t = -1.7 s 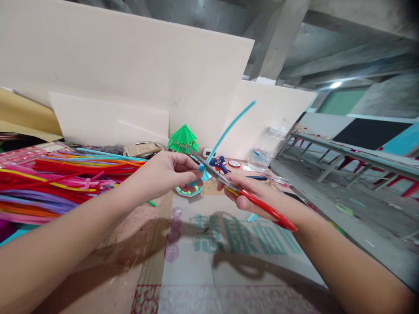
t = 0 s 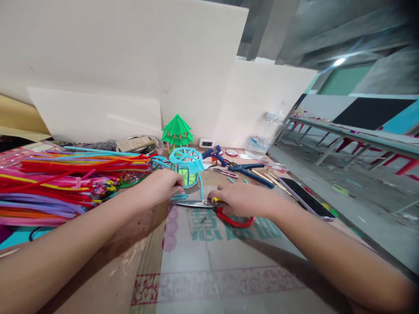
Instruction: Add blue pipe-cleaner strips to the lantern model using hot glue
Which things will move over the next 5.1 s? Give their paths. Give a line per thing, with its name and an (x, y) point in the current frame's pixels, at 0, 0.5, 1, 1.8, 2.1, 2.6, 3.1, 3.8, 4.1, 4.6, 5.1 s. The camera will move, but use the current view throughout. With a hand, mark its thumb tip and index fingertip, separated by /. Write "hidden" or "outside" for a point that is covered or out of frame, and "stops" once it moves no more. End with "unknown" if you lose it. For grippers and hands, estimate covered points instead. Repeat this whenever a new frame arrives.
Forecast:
dark blue hot glue gun: (213, 153) (213, 153) (214, 153) (234, 136) (234, 140) (228, 157) (220, 134) (225, 152) (221, 159) (217, 162) (216, 163)
short blue pipe-cleaner strip: (181, 179) (178, 168) (176, 155) hidden hidden hidden hidden hidden hidden hidden hidden
small white paper piece: (208, 165) (208, 165) (208, 165) (215, 165) (214, 166) (210, 166) (205, 151) (202, 150) stops
left hand: (182, 188)/(180, 192) (186, 179)/(186, 185) (176, 157)/(176, 161) (176, 165)/(182, 165) (176, 167)/(181, 164) (176, 167)/(180, 165) (175, 167)/(181, 166) (176, 169)/(176, 162) stops
right hand: (226, 207)/(213, 202) (228, 188)/(226, 190) (213, 161)/(214, 154) (227, 146)/(227, 147) (222, 151)/(226, 153) (220, 164)/(215, 159) (211, 139)/(213, 137) (215, 160)/(216, 165) (211, 167)/(217, 173) (208, 172)/(216, 175) (205, 172)/(217, 174)

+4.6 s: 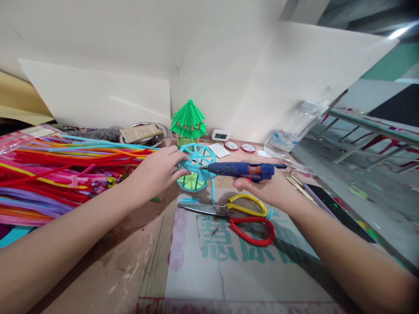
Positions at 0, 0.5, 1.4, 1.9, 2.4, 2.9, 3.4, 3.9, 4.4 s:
right hand: (228, 181)/(237, 184) (225, 184)/(239, 184) (225, 187)/(238, 187) (225, 189)/(239, 188) (226, 186)/(238, 186) (226, 187)/(239, 186) (229, 187)/(237, 182) (227, 186)/(236, 183) (226, 185)/(234, 179)

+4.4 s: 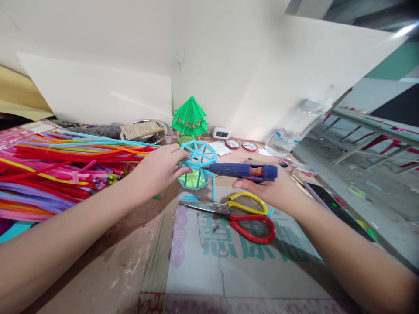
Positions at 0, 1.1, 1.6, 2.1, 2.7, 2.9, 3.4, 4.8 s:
dark blue hot glue gun: (245, 172) (250, 177) (246, 133) (229, 140) (231, 148) stops
blue pipe-cleaner lantern model: (197, 165) (197, 165) (196, 164) (196, 164) (196, 164) (196, 164) (196, 164) (202, 173)
short blue pipe-cleaner strip: hidden hidden (172, 137) (175, 138) hidden hidden hidden (208, 171)
left hand: (189, 169)/(186, 161) (188, 169)/(187, 159) (174, 141)/(181, 143) (178, 143)/(181, 147) (183, 150)/(188, 151) (191, 161)/(196, 166) (180, 150)/(192, 145) (198, 176)/(205, 161)
right hand: (228, 183)/(236, 177) (238, 188)/(247, 184) (242, 140)/(244, 140) (226, 140)/(227, 148) (248, 140)/(253, 133) (243, 151)/(239, 158) (208, 191)/(208, 205) (215, 186)/(216, 202)

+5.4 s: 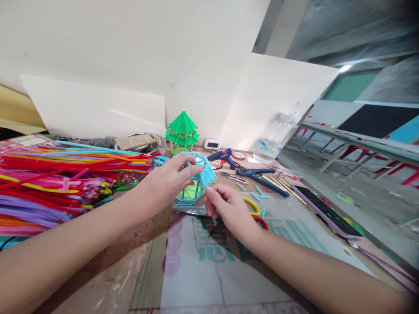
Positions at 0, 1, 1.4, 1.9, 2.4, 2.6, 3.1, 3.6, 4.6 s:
short blue pipe-cleaner strip: (200, 175) (200, 177) (197, 177) (193, 177) (191, 180) (190, 180) (191, 181) (189, 182) hidden
left hand: (189, 178)/(206, 172) (190, 179)/(201, 174) (189, 176)/(199, 168) (192, 168)/(189, 167) (195, 173)/(186, 177) (194, 174)/(186, 178) (194, 178)/(187, 178) (192, 171)/(189, 176) (170, 157)/(169, 159)
right hand: (204, 187)/(205, 202) (201, 187)/(201, 202) (214, 178)/(219, 195) (208, 181)/(210, 178) (205, 185)/(208, 184) (205, 186)/(208, 183) (207, 184)/(202, 181) (206, 187)/(200, 182) (203, 189)/(200, 194)

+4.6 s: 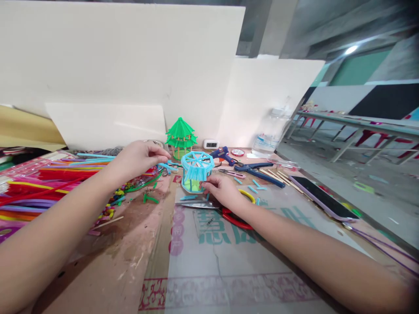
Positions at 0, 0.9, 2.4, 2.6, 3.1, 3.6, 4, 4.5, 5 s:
blue pipe-cleaner lantern model: (196, 172) (192, 174) (189, 168) (189, 168) (189, 168) (189, 168) (189, 168) (189, 168) (189, 172)
left hand: (168, 159)/(169, 160) (161, 138)/(158, 143) (209, 192)/(213, 197) (211, 199)/(212, 203) (139, 114)/(142, 128) (197, 164)/(190, 183) (149, 138)/(144, 151) (164, 217)/(164, 235) (181, 165)/(185, 164)
right hand: (201, 185)/(200, 190) (197, 189)/(196, 192) (205, 198)/(211, 198) (203, 200)/(209, 196) (212, 169)/(225, 180) (189, 230)/(176, 183) unknown

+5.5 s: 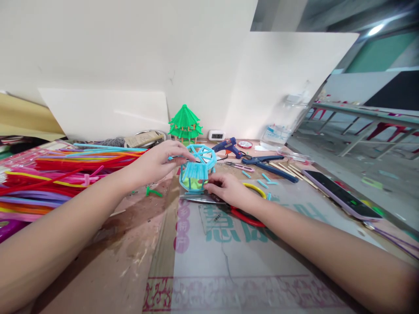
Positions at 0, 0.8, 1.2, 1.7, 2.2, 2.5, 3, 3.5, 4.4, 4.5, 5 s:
left hand: (189, 160)/(195, 161) (178, 136)/(174, 148) (182, 154)/(181, 153) (182, 150)/(182, 151) (191, 168)/(193, 159) (190, 167)/(189, 166) (179, 136)/(176, 144) (173, 164)/(169, 168) (180, 159)/(179, 162) (179, 158)/(178, 161) (185, 167)/(181, 173)
right hand: (203, 186)/(204, 190) (204, 184)/(208, 191) (206, 181)/(208, 189) stops

